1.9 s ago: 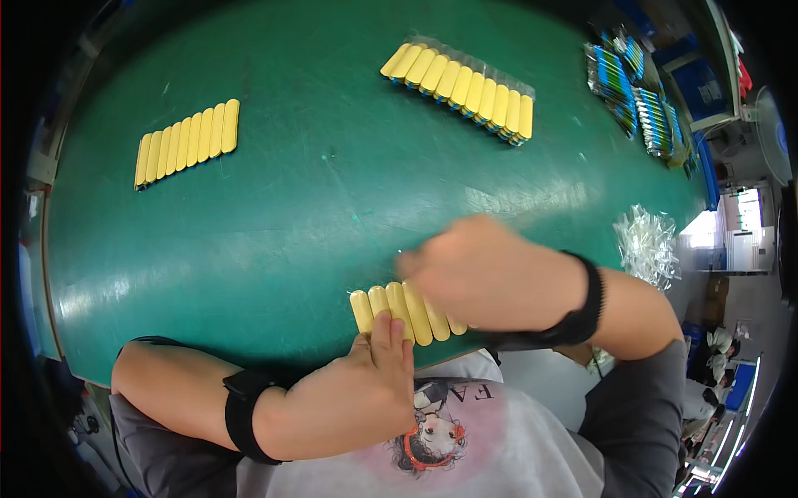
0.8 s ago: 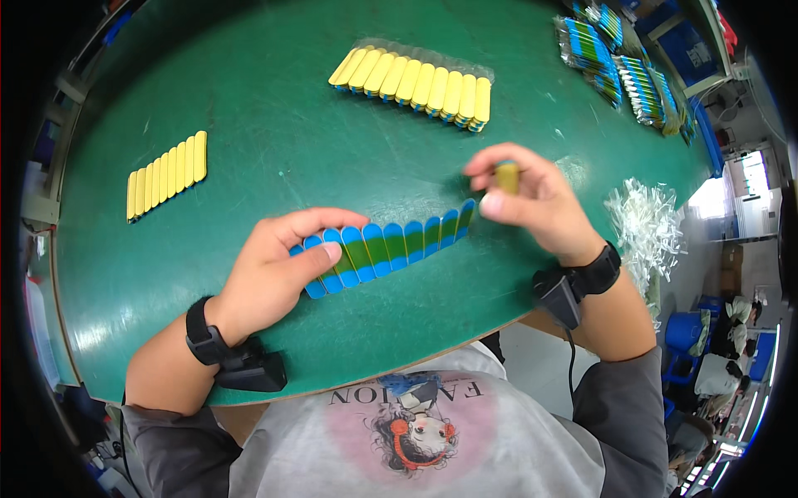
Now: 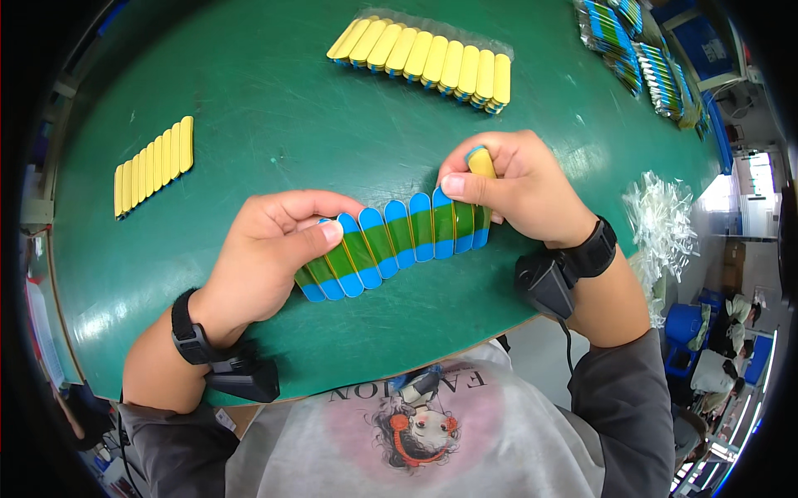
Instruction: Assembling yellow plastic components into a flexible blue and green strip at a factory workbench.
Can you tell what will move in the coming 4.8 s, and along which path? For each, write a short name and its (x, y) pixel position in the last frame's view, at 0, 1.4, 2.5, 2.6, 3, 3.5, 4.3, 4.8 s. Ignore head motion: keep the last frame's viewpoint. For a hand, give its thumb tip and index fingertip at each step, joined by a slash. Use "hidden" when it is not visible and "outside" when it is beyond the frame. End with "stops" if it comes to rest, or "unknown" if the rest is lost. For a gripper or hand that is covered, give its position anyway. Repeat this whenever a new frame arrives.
strip of yellow and blue-green sticks: (393, 242) (460, 466) (149, 170) (155, 164) stops
strip of yellow and blue-green sticks: (424, 56) (424, 56) (424, 56) (424, 56) (424, 56) (424, 56) (416, 12) (220, 8)
small bunch of yellow and blue sticks: (481, 164) hidden (286, 244) hidden hidden hidden (570, 105) (472, 67)
clear plastic film: hidden (386, 269) (386, 269) (386, 269) (410, 270) hidden hidden hidden
left hand: (339, 228)/(363, 215) outside/(389, 491) (158, 206)/(133, 133) (155, 202)/(129, 129) (153, 178)/(135, 126) (372, 98)/(403, 42) outside/(387, 2) (263, 145)/(246, 112)
right hand: (444, 186)/(445, 189) (561, 437)/(553, 432) (288, 295)/(291, 236) (344, 320)/(352, 292) (426, 240)/(445, 234) (750, 285)/(752, 290) (563, 125)/(553, 109) (482, 81)/(468, 54)

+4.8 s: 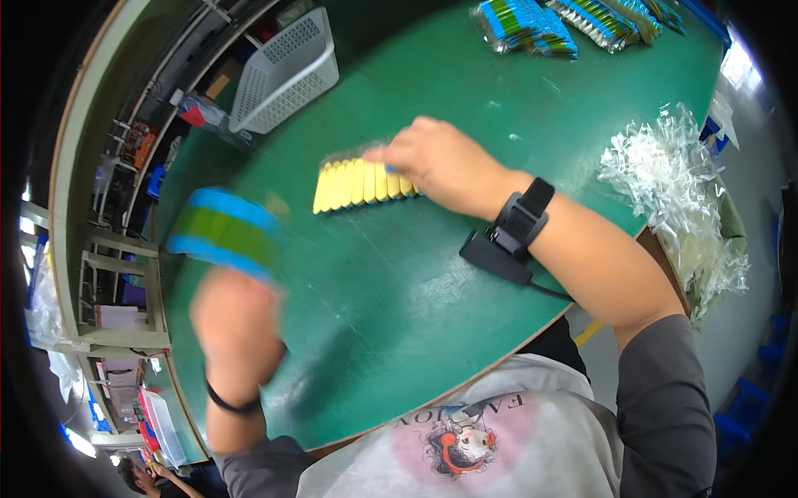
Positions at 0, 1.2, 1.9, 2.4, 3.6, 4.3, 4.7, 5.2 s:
strip of yellow and blue-green sticks: (224, 233) (404, 334) (377, 355) (375, 297) (365, 297) (343, 309) (240, 275) (247, 301)
small bunch of yellow and blue sticks: (391, 168) hidden (292, 322) (401, 193) (429, 240) (421, 253) (268, 197) (255, 264)
left hand: (280, 292)/(264, 280) (352, 398)/(359, 374) (363, 399)/(359, 362) (336, 319)/(346, 295) (354, 338)/(340, 286) (311, 327)/(317, 324) (220, 285)/(221, 276) (226, 312)/(221, 302)
right hand: (405, 173)/(384, 160) (448, 268)/(453, 263) (312, 332)/(308, 312) (389, 214)/(394, 212) (408, 281)/(388, 248) (381, 276)/(388, 268) (245, 229)/(263, 220) (250, 277)/(255, 256)

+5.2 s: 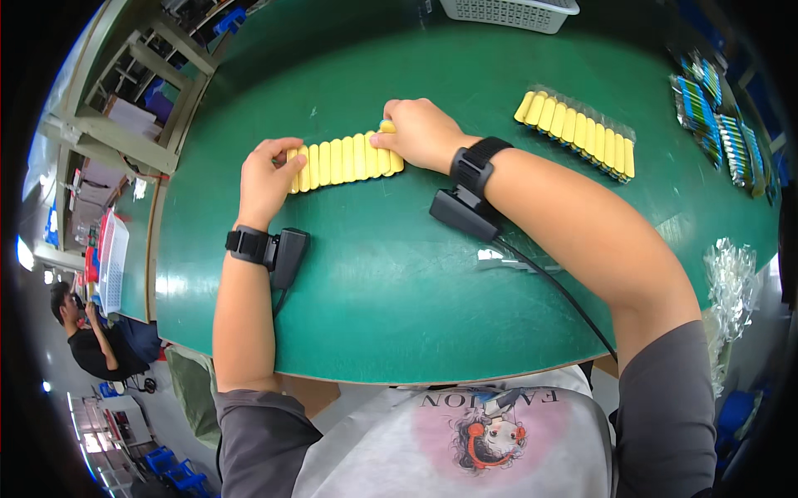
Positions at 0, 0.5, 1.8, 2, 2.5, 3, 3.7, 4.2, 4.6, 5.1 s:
strip of yellow and blue-green sticks: (579, 131) (579, 131) (573, 77) (586, 96) (565, 81) (520, 314) (538, 308) (522, 320) (522, 320) (550, 293)
strip of yellow and blue-green sticks: hidden hidden (561, 119) (565, 128) (565, 131) (578, 131) stops
small bunch of yellow and blue sticks: (388, 127) (481, 266) (717, 216) hidden hidden hidden hidden hidden hidden (618, 183)
clear plastic film: hidden hidden hidden hidden hidden (481, 266) (510, 267) (471, 264) (471, 264) (549, 263)
left hand: (300, 159)/(298, 146) (335, 151)/(334, 126) (557, 62)/(536, 70) (568, 70)/(543, 77) (516, 165)/(539, 135) (462, 345)/(475, 317) (449, 336)/(471, 317) (461, 341)/(480, 326) (466, 372)/(492, 365) (498, 315)/(528, 272)
right hand: (375, 136)/(391, 120) (500, 271)/(508, 255) (707, 213)/(710, 212) (652, 174)/(656, 163) (626, 142)/(628, 130) (526, 283)/(532, 274) (584, 276)/(592, 270) (512, 281)/(519, 270) (493, 254)/(495, 233) (606, 189)/(601, 175)

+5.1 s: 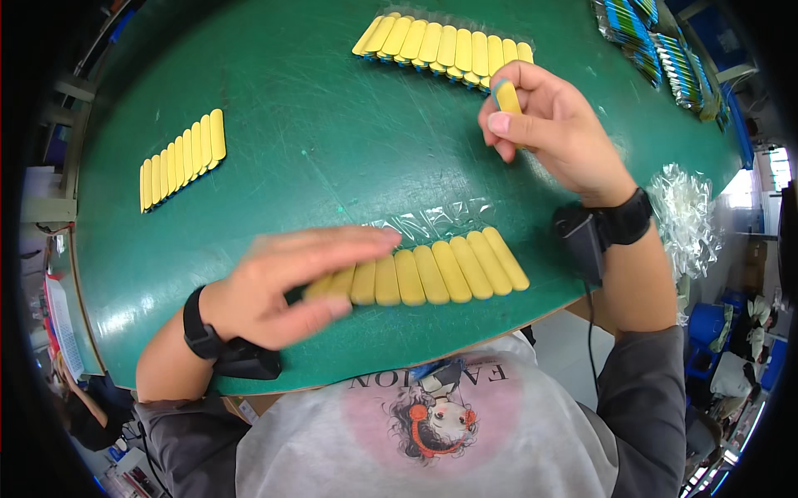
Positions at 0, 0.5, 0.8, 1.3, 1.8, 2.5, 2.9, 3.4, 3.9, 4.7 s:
strip of yellow and blue-green sticks: (418, 274) (402, 214) (402, 214) (400, 220) (402, 229) (406, 225) (403, 228) (408, 220) (414, 223) (352, 175)
small bunch of yellow and blue sticks: (509, 105) (527, 172) (514, 176) (512, 159) (511, 166) (496, 164) (494, 170) (554, 155) (507, 253) (494, 80)
clear plastic film: (430, 222) hidden hidden hidden hidden hidden hidden hidden hidden (393, 231)
left hand: (352, 312)/(385, 249) (325, 209)/(350, 175) (322, 212)/(347, 176) (317, 216)/(338, 185) (330, 226)/(352, 189) (329, 225)/(346, 191) (330, 227)/(348, 194) (326, 246)/(353, 202) (349, 263)/(368, 221) (285, 140)/(317, 171)
right hand: (489, 115)/(483, 97) (473, 182)/(463, 170) (454, 188)/(445, 182) (457, 183)/(445, 177) (458, 193)/(446, 187) (447, 180)/(439, 174) (450, 184)/(440, 184) (499, 163)/(479, 147) (489, 236)/(489, 210) (489, 106)/(500, 102)

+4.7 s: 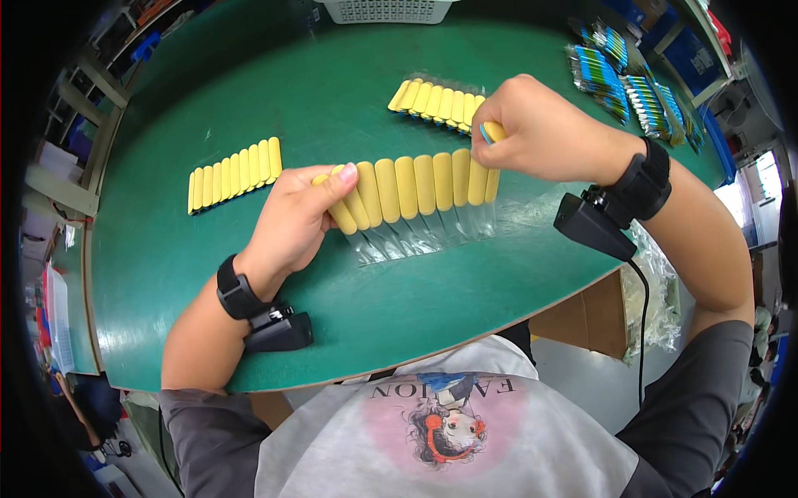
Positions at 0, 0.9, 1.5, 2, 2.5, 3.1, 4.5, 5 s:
strip of yellow and blue-green sticks: (405, 188) (231, 178) (268, 161) stops
small bunch of yellow and blue sticks: (493, 132) (285, 122) (564, 220) (759, 303) (669, 224) (556, 118) (529, 128) (511, 123)
clear plastic film: (421, 237) (421, 237) (497, 226) (731, 267) (652, 211) hidden hidden hidden
left hand: (351, 164)/(368, 192) (210, 168)/(209, 153) (157, 186)/(158, 176) unknown
right hand: (490, 150)/(497, 148) (270, 142)/(290, 122) (533, 198)/(546, 205) (762, 281)/(762, 288) (650, 222)/(659, 197) (540, 104)/(541, 101) (515, 129)/(520, 134) (525, 135)/(526, 135)

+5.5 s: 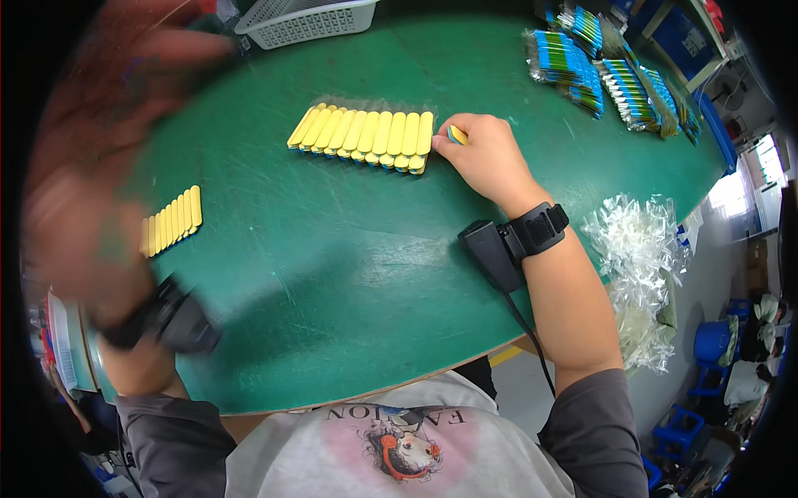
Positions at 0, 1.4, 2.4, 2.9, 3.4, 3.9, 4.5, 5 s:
strip of yellow and blue-green sticks: (364, 131) (346, 114) (326, 307) (319, 310) stops
small bunch of yellow and blue sticks: (458, 134) (462, 123) (396, 198) (389, 197) (397, 188) (409, 177) (412, 177) (362, 226)
left hand: (219, 79)/(263, 26) (331, 107)/(349, 100) (318, 375)/(322, 336) (223, 464)/(234, 474) (252, 475)/(266, 485) (266, 473)/(280, 481) (273, 468)/(282, 471) (268, 470)/(273, 470)
right hand: (431, 138)/(445, 143) (436, 123)/(444, 125) (375, 203)/(367, 214) (379, 197)/(366, 197) (389, 187)/(375, 186) (402, 176)/(389, 173) (400, 179)/(388, 176) (361, 233)/(354, 228)

